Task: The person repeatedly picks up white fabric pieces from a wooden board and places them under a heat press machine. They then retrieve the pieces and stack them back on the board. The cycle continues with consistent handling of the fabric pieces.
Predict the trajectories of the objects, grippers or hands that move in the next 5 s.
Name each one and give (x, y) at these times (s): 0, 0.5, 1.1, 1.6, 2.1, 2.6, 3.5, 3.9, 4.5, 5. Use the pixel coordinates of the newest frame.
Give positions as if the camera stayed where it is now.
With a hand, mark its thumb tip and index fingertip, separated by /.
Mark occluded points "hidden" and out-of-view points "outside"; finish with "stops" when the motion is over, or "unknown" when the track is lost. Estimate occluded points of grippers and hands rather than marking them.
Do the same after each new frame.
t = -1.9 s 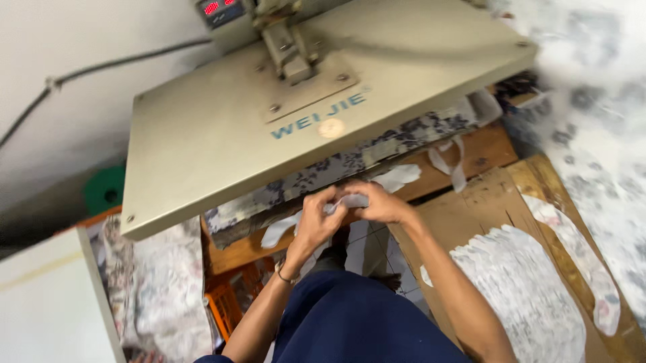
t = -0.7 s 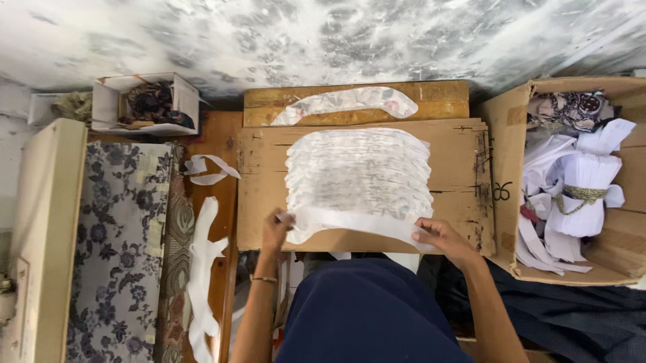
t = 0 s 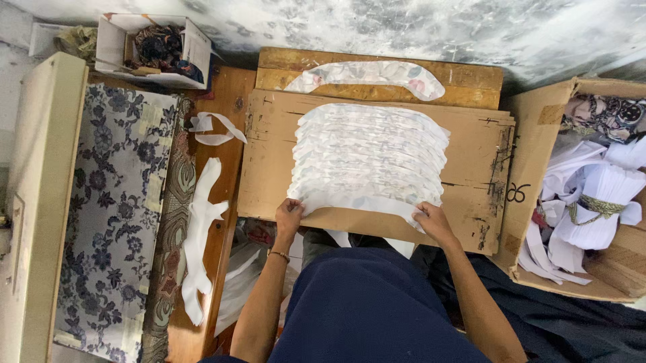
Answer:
floral curved fabric piece: (365, 72) (365, 72) (365, 72) (365, 72) (365, 72) (365, 72) (365, 78) (402, 86) (377, 192) (344, 227)
left hand: (303, 206)/(301, 205) (302, 207)/(298, 208) (288, 214)/(277, 215) (255, 231)/(250, 234) (211, 224)/(212, 223) (212, 222)/(211, 223) (343, 54)/(339, 89) (403, 81)/(406, 77) (369, 172)/(372, 154) (288, 220)/(285, 219)
right hand: (414, 214)/(415, 211) (424, 220)/(428, 214) (447, 225)/(452, 221) (378, 165)/(384, 158) (286, 129)/(288, 124) (289, 92)/(288, 85) (324, 79)/(327, 76) (403, 98)/(417, 54) (411, 236)/(404, 223) (397, 242)/(397, 244)

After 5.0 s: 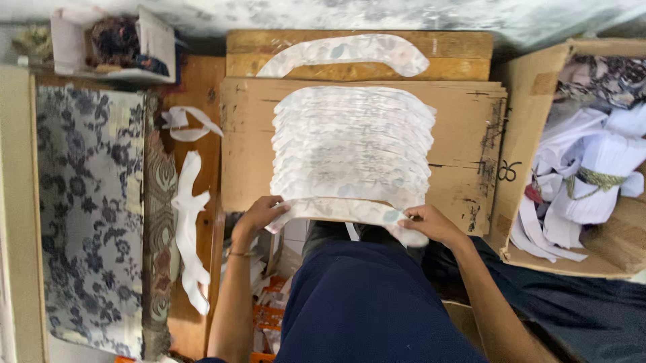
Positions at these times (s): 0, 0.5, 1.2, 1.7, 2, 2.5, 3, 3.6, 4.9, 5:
floral curved fabric piece: (345, 210) (347, 194) (346, 188) (360, 175) stops
white curved interfacing strip: (187, 212) (187, 212) (187, 212) (187, 212) (187, 212) (187, 212) (178, 250) (206, 235) (383, 188) (379, 182)
left hand: (287, 208)/(284, 207) (291, 197)/(290, 199) (282, 201)/(280, 197) (260, 211)/(255, 211) (213, 229)/(214, 235) (216, 274)/(215, 274) (205, 280)/(209, 278) (177, 254)/(184, 253) (330, 191)/(329, 186) (327, 185)/(325, 183)
right hand: (400, 224)/(400, 225) (401, 205)/(404, 207) (413, 208)/(416, 203) (423, 198)/(432, 191) (379, 177)/(388, 170) (179, 220)/(170, 199) (158, 235)/(163, 232) (214, 238)/(217, 241) (432, 198)/(429, 199) (433, 192)/(431, 194)

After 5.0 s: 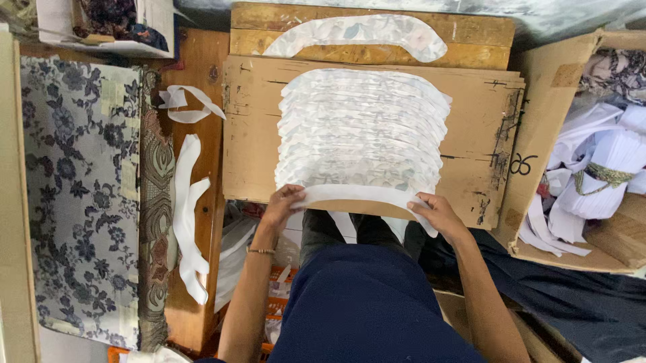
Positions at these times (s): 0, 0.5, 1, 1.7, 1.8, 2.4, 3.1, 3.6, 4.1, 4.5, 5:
white curved interfacing strip: (358, 192) (353, 184) (357, 185) (351, 178) stops
floral curved fabric piece: (358, 29) (358, 29) (358, 29) (358, 29) (358, 29) (358, 29) (358, 29) (358, 29) (358, 29) (358, 29) (378, 49)
left hand: (303, 194)/(303, 193) (301, 182)/(297, 178) (303, 183)/(298, 179) (286, 186)/(283, 185) (284, 187)/(282, 188) (277, 200)/(267, 205) (262, 197)/(257, 202) (260, 199)/(255, 205) (249, 202)/(246, 209) (250, 110)/(239, 101) (284, 40)/(277, 27)
right hand: (411, 206)/(410, 207) (409, 196)/(412, 195) (415, 195)/(417, 193) (422, 197)/(425, 192) (422, 198)/(425, 192) (469, 216)/(480, 211) (480, 216)/(495, 216) (487, 210)/(500, 213) (487, 186)/(515, 182) (353, 88)/(358, 73) (378, 130)/(385, 122)

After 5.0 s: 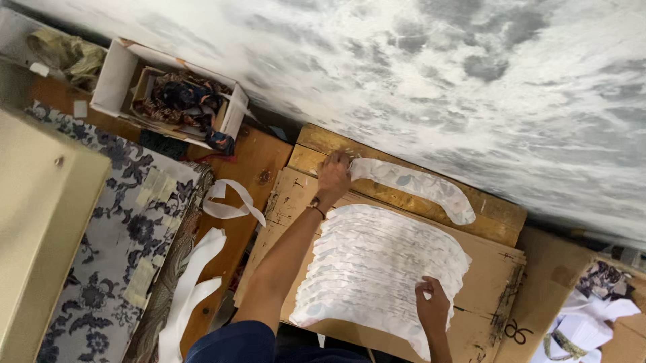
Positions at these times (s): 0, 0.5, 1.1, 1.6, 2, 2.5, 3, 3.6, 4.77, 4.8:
floral curved fabric piece: (412, 182) (412, 178) (416, 176) (485, 187) (562, 343) (395, 338) (376, 341) (380, 323) (384, 318) (385, 317)
left hand: (350, 175)/(345, 161) (349, 157)/(348, 153) (355, 155)/(358, 137) (516, 217)/(516, 206) outside (370, 330)/(361, 343) (317, 341)/(310, 337) (328, 323)/(322, 318) (326, 325)/(314, 320) (324, 325)/(312, 320)
right hand: (418, 284)/(424, 276) (408, 275)/(412, 267) (423, 281)/(427, 274) (517, 262)/(520, 249) outside/(567, 343) outside outside/(436, 347) (434, 344)/(431, 331) (445, 359)/(449, 345) (447, 361)/(450, 347)

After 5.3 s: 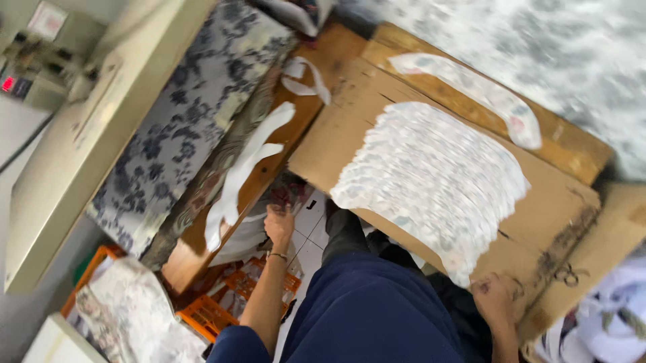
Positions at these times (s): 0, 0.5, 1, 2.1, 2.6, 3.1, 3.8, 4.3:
white curved interfacing strip: (234, 184) (234, 184) (231, 214) (234, 189) (228, 185) (221, 157) (291, 165) (395, 221)
left hand: (289, 205)/(279, 208) (232, 223)/(225, 232) (220, 242)/(226, 249) (209, 205)/(213, 212) (191, 222)/(196, 229) (171, 185)/(168, 196) (258, 120)/(231, 126) (344, 174)/(347, 167)
right hand: (472, 280)/(481, 282) (409, 225)/(417, 218) (349, 224)/(352, 217) (240, 207)/(240, 203) (252, 142)/(259, 136) (239, 133)/(244, 133) (309, 222)/(309, 211) (439, 267)/(438, 272)

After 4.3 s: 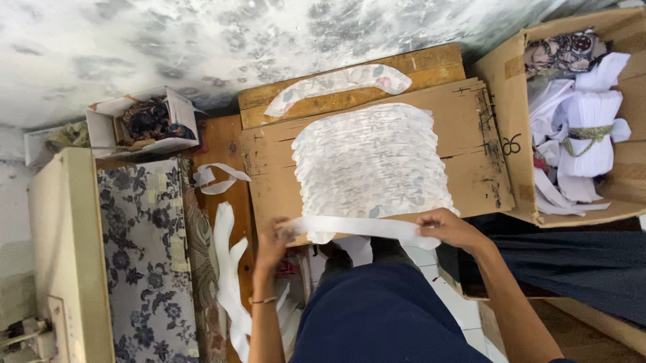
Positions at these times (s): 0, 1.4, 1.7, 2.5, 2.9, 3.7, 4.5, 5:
white curved interfacing strip: (358, 226) (381, 208) (382, 208) (380, 204) (384, 205) (388, 204) (382, 211) (405, 209)
brown cardboard sheet: (376, 166) (376, 166) (376, 166) (376, 166) (379, 162) (384, 162) (386, 169) (407, 163)
layered batch of white fabric pieces: (371, 163) (371, 163) (371, 163) (371, 163) (376, 157) (380, 159) (375, 166) (395, 166)
left hand: (290, 229)/(288, 220) (328, 223)/(323, 223) (326, 224)/(322, 226) (322, 226)/(315, 228) (319, 232)/(309, 245) (289, 227)/(276, 232) (274, 215)/(256, 221) (286, 212)/(270, 222)
right hand: (416, 232)/(419, 235) (444, 204)/(444, 198) (447, 203)/(447, 197) (448, 203)/(448, 199) (480, 206)/(490, 202) (502, 187)/(520, 186) (501, 173)/(496, 170) (513, 158)/(508, 152)

